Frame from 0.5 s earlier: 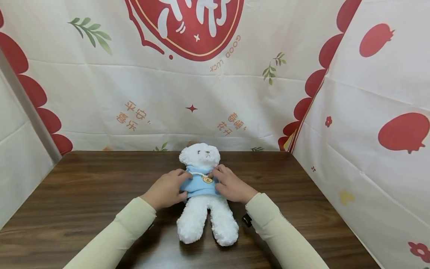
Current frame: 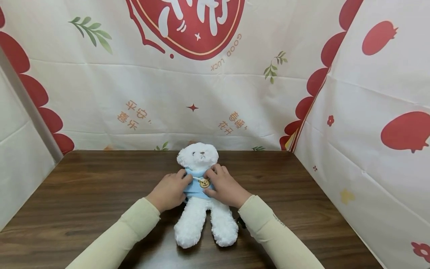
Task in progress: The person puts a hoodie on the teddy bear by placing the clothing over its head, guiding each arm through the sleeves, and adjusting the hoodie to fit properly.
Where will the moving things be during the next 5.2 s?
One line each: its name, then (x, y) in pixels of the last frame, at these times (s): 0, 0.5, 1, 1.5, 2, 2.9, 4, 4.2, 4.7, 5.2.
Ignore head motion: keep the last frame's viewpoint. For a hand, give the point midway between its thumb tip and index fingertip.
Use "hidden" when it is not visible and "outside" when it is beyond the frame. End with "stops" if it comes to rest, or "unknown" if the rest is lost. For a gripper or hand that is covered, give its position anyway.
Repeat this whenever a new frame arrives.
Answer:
small light blue hoodie: (198, 185) (198, 186) (198, 186) (202, 185) (206, 183) (204, 182) (198, 184) stops
left hand: (194, 187) (195, 184) (194, 184) (205, 193) unknown
right hand: (211, 185) (210, 185) (210, 185) (209, 180) (220, 169) (217, 173) (212, 183) stops

